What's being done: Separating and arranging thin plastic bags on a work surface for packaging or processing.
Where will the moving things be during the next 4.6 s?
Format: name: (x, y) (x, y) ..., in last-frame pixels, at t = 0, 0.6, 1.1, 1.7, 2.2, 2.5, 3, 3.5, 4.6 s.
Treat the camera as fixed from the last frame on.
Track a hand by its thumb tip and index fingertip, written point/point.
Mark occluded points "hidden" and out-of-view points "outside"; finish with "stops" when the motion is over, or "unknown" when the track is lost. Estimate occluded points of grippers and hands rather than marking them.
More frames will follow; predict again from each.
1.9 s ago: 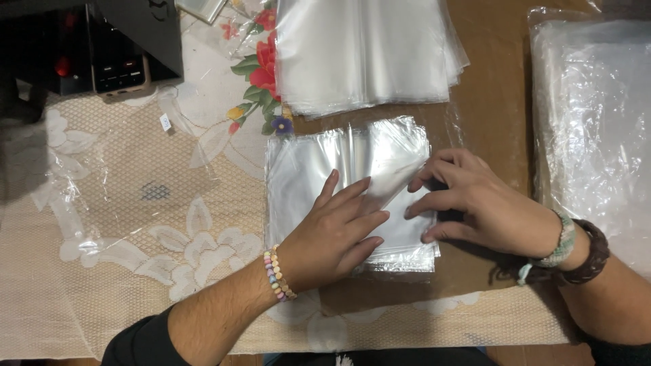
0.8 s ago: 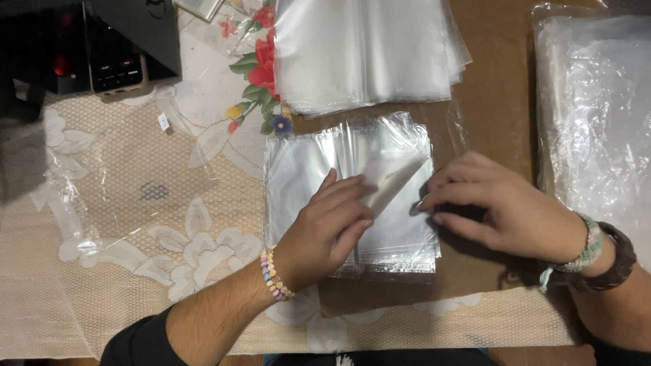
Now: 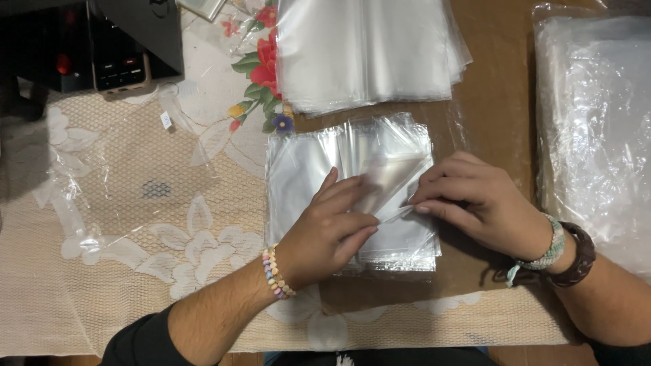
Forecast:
left hand: (375, 231)/(378, 224) (375, 230)/(368, 230) (363, 217)/(365, 184) (368, 223)/(381, 204) (383, 263)/(385, 209) (366, 246)/(388, 209) (358, 213)/(361, 174) (384, 259)/(383, 216) (388, 260)/(386, 214)
right hand: (420, 211)/(410, 201) (421, 217)/(418, 206) (436, 196)/(446, 179) (413, 222)/(394, 183) (409, 215)/(410, 202) (415, 200)/(411, 190) (419, 239)/(401, 203) (412, 221)/(409, 208) (414, 223)/(411, 210)

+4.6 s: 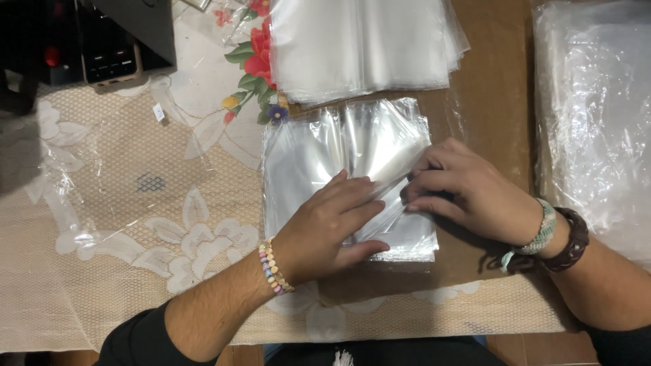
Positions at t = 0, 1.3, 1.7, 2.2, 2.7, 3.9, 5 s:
small batch of clear plastic bags: (347, 175) (354, 10) (356, 35) stops
left hand: (385, 252)/(383, 205) (397, 289)/(414, 241) (385, 279)/(383, 186) (379, 238)/(375, 234) (379, 232)/(380, 188) (377, 236)/(382, 219) (364, 218)/(376, 210)
right hand: (411, 214)/(409, 200) (409, 24)/(399, 3) (428, 34)/outside (434, 214)/(402, 201) (427, 195)/(431, 199) (419, 214)/(426, 198) (420, 218)/(448, 194)

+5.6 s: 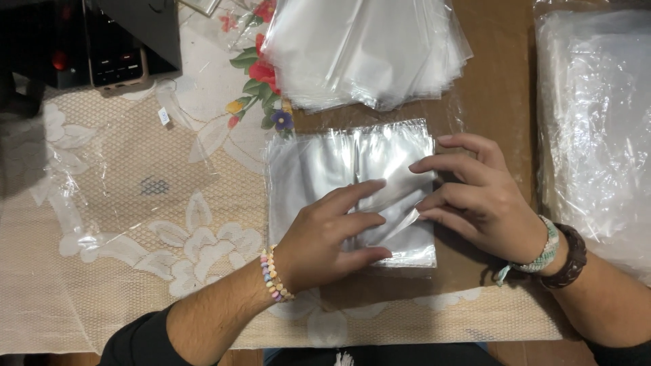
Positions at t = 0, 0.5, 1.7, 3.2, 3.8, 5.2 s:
left hand: (389, 256)/(382, 223) (374, 228)/(375, 224) (374, 229)/(374, 225) (355, 210)/(365, 171) (375, 229)/(375, 226) (367, 214)/(353, 223)
right hand: (418, 218)/(423, 206) (420, 226)/(440, 185) (429, 218)/(430, 199) (426, 255)/(405, 225) (424, 214)/(418, 203) (438, 262)/(413, 236)

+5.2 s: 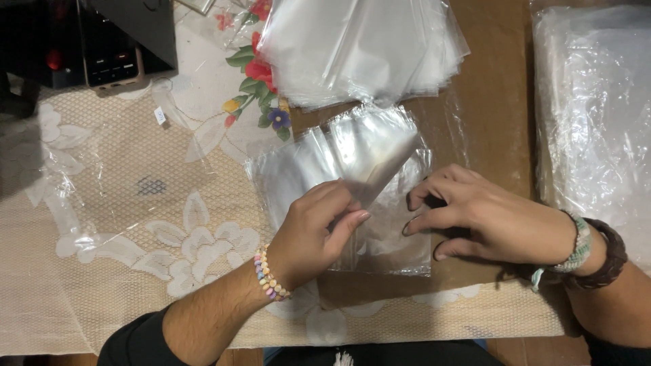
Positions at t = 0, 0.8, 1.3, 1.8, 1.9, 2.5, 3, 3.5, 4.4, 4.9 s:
stack of clear plastic bags: (343, 183) (341, 179) (341, 175) (341, 170) (341, 170) (340, 169) (351, 181) (348, 196) (363, 29) hidden
fanned pile of clear plastic bags: (363, 49) (363, 49) (363, 49) (363, 49) (363, 49) (363, 49) (363, 49) (363, 49) (363, 49) (360, 32)
left hand: (364, 212)/(350, 221) (363, 214)/(365, 216) (346, 205)/(365, 160) (372, 226)/(375, 224) (370, 222)/(373, 218) (374, 224)/(367, 219) (387, 249)/(387, 243) (396, 280)/(402, 280) (354, 205)/(354, 164) (305, 51)/(261, 11)
right hand: (435, 260)/(411, 234) (422, 236)/(404, 224) (415, 221)/(413, 216) (416, 206)/(417, 195) (418, 200)/(418, 192) (424, 205)/(431, 213) (431, 172)/(438, 199) (396, 189)/(383, 172) (425, 9)/outside (433, 3)/(455, 5)

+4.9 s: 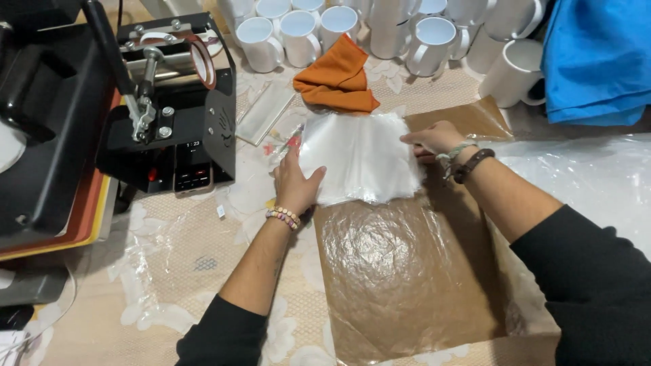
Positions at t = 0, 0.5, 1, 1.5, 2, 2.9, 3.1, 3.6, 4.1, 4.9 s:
fanned pile of clear plastic bags: (359, 158) (357, 162) (357, 164) (356, 169) (378, 248) stops
folded bundle of clear plastic bags: (265, 113) (265, 113) (265, 113) (265, 113) (265, 113) (279, 116) (280, 113) (260, 85) (287, 188) (350, 237)
left hand: (324, 170)/(296, 147) (329, 178)/(298, 154) (329, 181)/(296, 155) (325, 181)/(297, 154) (346, 220)/(334, 189) (289, 136)/(264, 130) (289, 136)/(266, 127) (255, 103)/(254, 103) (307, 196)/(322, 178) (346, 237)/(341, 210)
right hand: (405, 141)/(420, 140) (380, 146)/(404, 134) (380, 155)/(397, 147) (376, 164)/(397, 152) (418, 239)/(419, 228) (400, 199)/(398, 163) (343, 156)/(340, 139) (299, 137)/(302, 131) (331, 248)/(322, 208) (372, 237)/(366, 226)

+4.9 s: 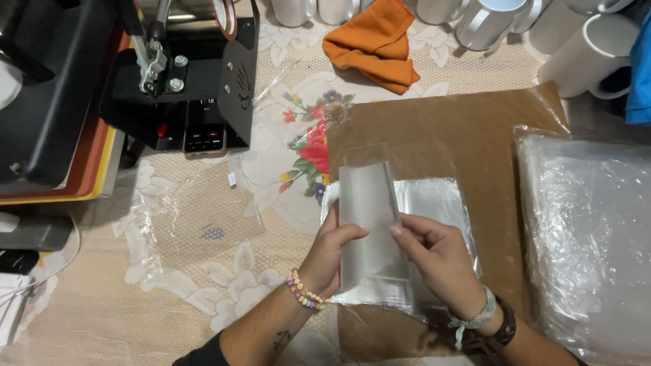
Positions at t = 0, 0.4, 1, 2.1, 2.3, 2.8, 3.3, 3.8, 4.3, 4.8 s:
folded bundle of clear plastic bags: (370, 230) (366, 224) (353, 218) (299, 117) stops
single clear plastic bag: hidden (414, 203) (486, 162) (426, 214) (414, 229) (405, 241) (392, 240) (396, 241) (401, 240) (404, 240)
left hand: (365, 227)/(361, 195) (360, 230)/(370, 211) (345, 223)/(350, 217) (385, 227)/(391, 207) (383, 225)/(389, 225) (353, 233)/(357, 240) (333, 242)/(330, 252) (377, 236)/(376, 218) (421, 270)/(422, 220) (430, 221)/(413, 170)
right hand: (393, 231)/(387, 216) (410, 219)/(401, 213) (528, 195)/(532, 175) (455, 258)/(473, 224) (450, 265)/(449, 239) (461, 252)/(450, 243) (445, 245)/(478, 207) (443, 247)/(473, 210) (400, 300)/(403, 280) (406, 303)/(401, 295)

